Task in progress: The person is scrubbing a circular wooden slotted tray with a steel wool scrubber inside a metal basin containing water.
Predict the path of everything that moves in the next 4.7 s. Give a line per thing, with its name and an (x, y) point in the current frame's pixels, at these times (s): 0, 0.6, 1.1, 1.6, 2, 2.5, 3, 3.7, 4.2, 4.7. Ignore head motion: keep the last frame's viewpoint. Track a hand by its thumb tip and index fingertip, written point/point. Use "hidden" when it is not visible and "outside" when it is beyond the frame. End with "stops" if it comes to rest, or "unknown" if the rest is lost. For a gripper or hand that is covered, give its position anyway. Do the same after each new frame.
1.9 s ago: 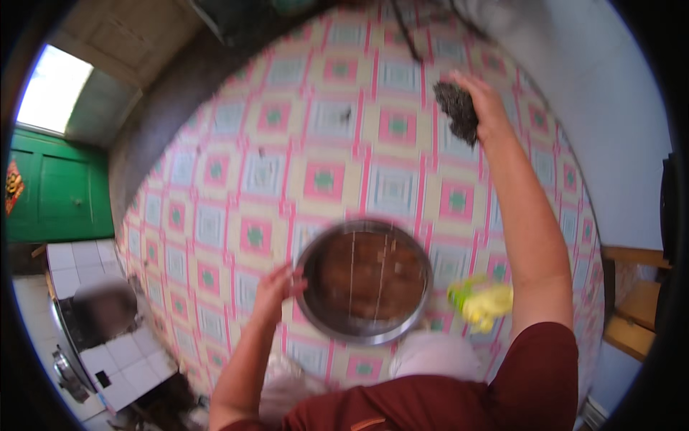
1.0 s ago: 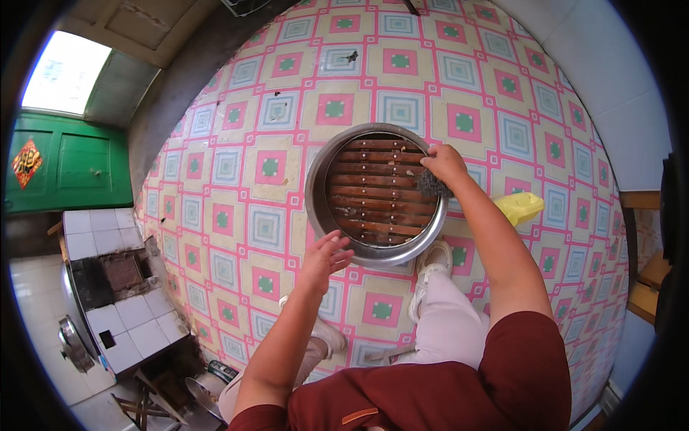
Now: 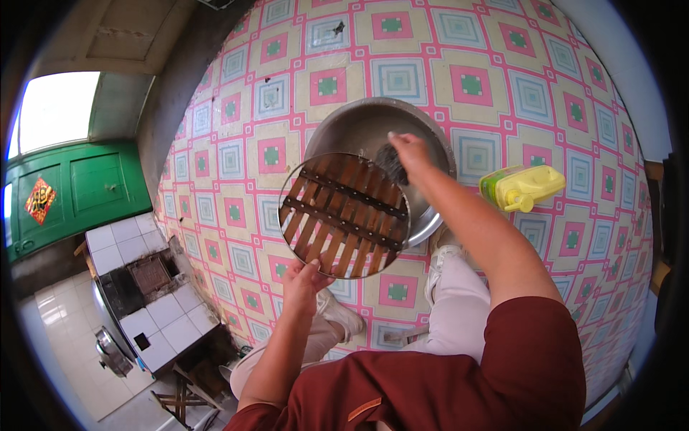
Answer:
round wooden slotted tray: (344, 215) (360, 215) (366, 218) (369, 219) (369, 218) (360, 216) (360, 214) (359, 204) (362, 188) (339, 181)
steel wool scrubber: (391, 164) (366, 176) (339, 189) (343, 173) (343, 173) (332, 200) (352, 178) (407, 173) (410, 146) (396, 113)
left hand: (315, 260)/(317, 250) (331, 257)/(333, 258) (333, 259)/(337, 257) (334, 257)/(338, 256) (333, 257)/(338, 256) (328, 256)/(330, 258) (327, 254)/(331, 256) (336, 271)/(327, 236) (321, 217)/(330, 200) (291, 217)/(294, 211)
right hand: (389, 134)/(390, 141) (379, 182)/(365, 177) (352, 201)/(339, 199) (349, 179)/(341, 177) (348, 184)/(340, 179) (340, 198)/(330, 194) (355, 189)/(347, 187) (412, 169)/(411, 156) (413, 139)/(411, 126) (402, 109)/(405, 91)

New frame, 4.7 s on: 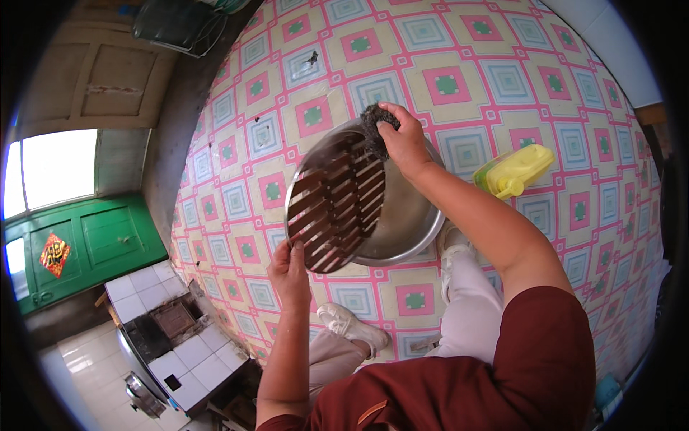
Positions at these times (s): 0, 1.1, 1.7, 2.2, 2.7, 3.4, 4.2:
round wooden slotted tray: (336, 203) (364, 218) (366, 219) (366, 219) (366, 220) (374, 222) (374, 226)
steel wool scrubber: (377, 128) (369, 180) (379, 166) (365, 173) (354, 190) (354, 180) (359, 193)
left hand: (297, 243)/(299, 237) (334, 256)/(335, 247) (337, 256)/(337, 248) stops
right hand: (381, 123)/(381, 106) (372, 189)/(365, 183) (380, 175)/(378, 175) (375, 183)/(371, 184) (357, 199)/(353, 199) (355, 187)/(356, 188) (366, 200)/(361, 201)

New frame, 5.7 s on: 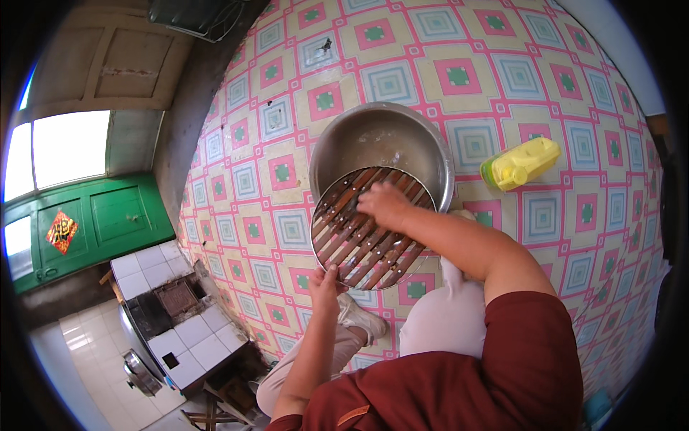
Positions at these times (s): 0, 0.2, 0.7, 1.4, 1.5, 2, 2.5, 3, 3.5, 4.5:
round wooden slotted tray: (374, 228) (372, 228) (372, 228) (372, 229) (373, 229) (368, 227) (366, 229) (372, 230) (374, 230) (350, 226)
steel wool scrubber: (358, 204) (384, 182) (391, 188) (408, 170) (408, 170) (384, 185) (359, 199) (398, 165) (391, 162) (354, 221)
right hand: (373, 208)/(368, 208) (387, 192)/(385, 194) (390, 197)/(390, 198) (399, 189)/(398, 188) (398, 192)/(397, 191) (400, 163)/(396, 163) (363, 206)/(359, 204) (378, 184)/(378, 183) (398, 167)/(394, 167) (358, 226)/(353, 226)

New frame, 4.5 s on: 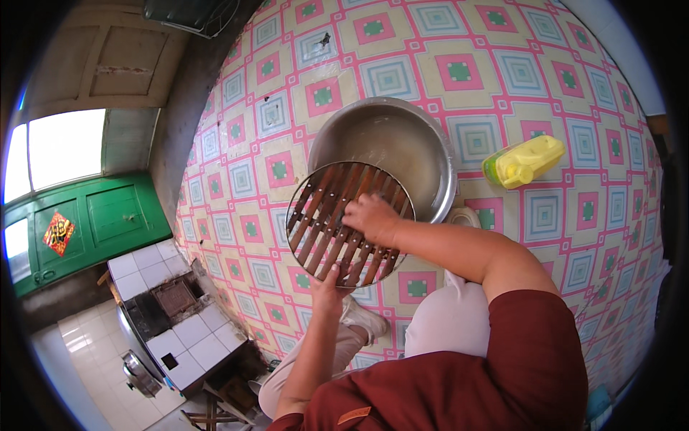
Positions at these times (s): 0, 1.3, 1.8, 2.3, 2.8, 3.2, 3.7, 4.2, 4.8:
round wooden slotted tray: (350, 224) (344, 220) (340, 218) (340, 217) (343, 213) (346, 208) (354, 201) (334, 210) (350, 215)
steel wool scrubber: (354, 219) (386, 196) (383, 206) (393, 209) (394, 194) (400, 175) (403, 181) (405, 157) (399, 168)
left hand: (336, 267)/(336, 259) (335, 261)/(336, 255) (334, 260)/(337, 254) (334, 259)/(336, 251) (343, 257)/(346, 252) (294, 240)/(306, 234) (303, 201)/(308, 192) (312, 251)/(313, 243) (339, 260)/(338, 258)
right hand: (358, 224)/(353, 224) (386, 200)/(382, 196) (386, 215)/(380, 210) (390, 223)/(388, 216) (393, 199)/(390, 197) (407, 184)/(398, 173) (410, 186)/(402, 177) (407, 162)/(398, 151) (403, 175)/(401, 173)

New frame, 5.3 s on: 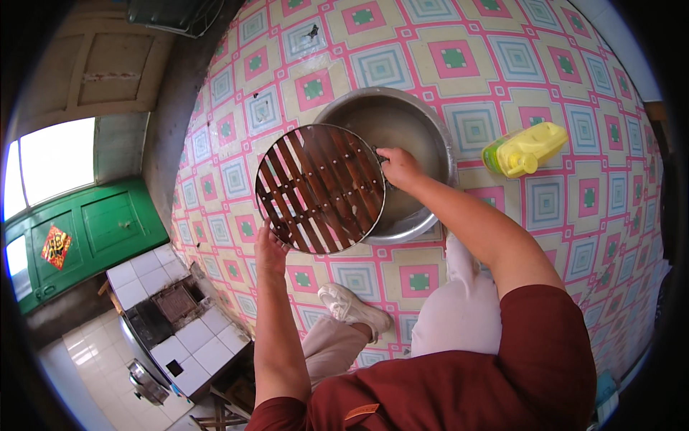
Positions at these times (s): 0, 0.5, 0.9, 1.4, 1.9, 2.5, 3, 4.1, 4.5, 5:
round wooden slotted tray: (320, 189) (324, 198) (352, 202) (355, 200) (353, 205) (361, 210) (370, 217) (374, 219) stops
steel wool scrubber: (381, 158) (367, 140) (381, 142) (380, 156) (358, 168) (366, 165) hidden (352, 167) (341, 186) (357, 162)
left hand: (266, 222)/(274, 218) (262, 199)/(272, 197) (323, 247)/(323, 234) (351, 253)/(346, 238) (356, 260)/(354, 246) (325, 236)/(324, 223) (340, 246)/(334, 232) (346, 246)/(347, 236) stops
right hand: (387, 162)/(380, 151) (375, 152)/(369, 141) (383, 144)/(375, 137) (387, 171)/(383, 169) (356, 179)/(356, 178) (365, 181)/(358, 179) (349, 194)/(344, 194) (359, 174)/(351, 174) (343, 193)/(340, 194) (359, 173)/(355, 174)

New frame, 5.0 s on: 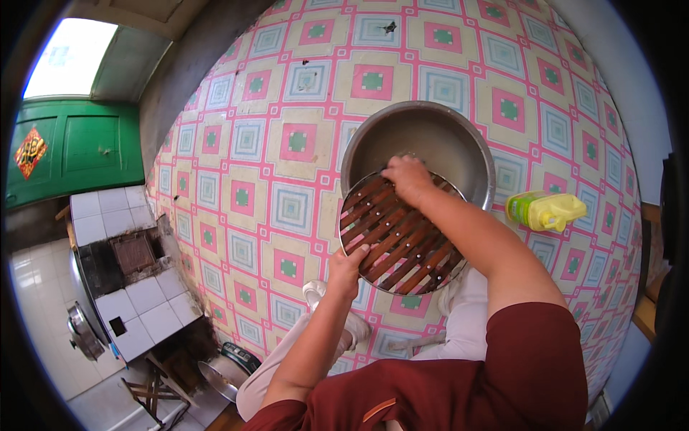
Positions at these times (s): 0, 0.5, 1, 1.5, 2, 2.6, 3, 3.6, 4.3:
round wooden slotted tray: (405, 232) (393, 225) (385, 227) (384, 226) (382, 236) (385, 241) (388, 241) (383, 240) (391, 243)
steel wool scrubber: (394, 168) (366, 192) (417, 158) (376, 189) (403, 173) (396, 196) (403, 182) (376, 211) (405, 186)
left hand: (368, 246)/(363, 234) (356, 245)/(352, 230) (346, 247)/(343, 234) (344, 247)/(341, 234) (344, 266)/(338, 252) (348, 266)/(339, 250) (349, 266)/(345, 252) (346, 269)/(342, 256) (350, 266)/(349, 256)
right hand: (392, 180)/(387, 179) (364, 203)/(358, 199) (425, 158)/(419, 155) (376, 201)/(372, 199) (408, 176)/(398, 172) (398, 208)/(394, 208) (406, 195)/(403, 195) (375, 224)/(365, 219) (404, 202)/(393, 200)

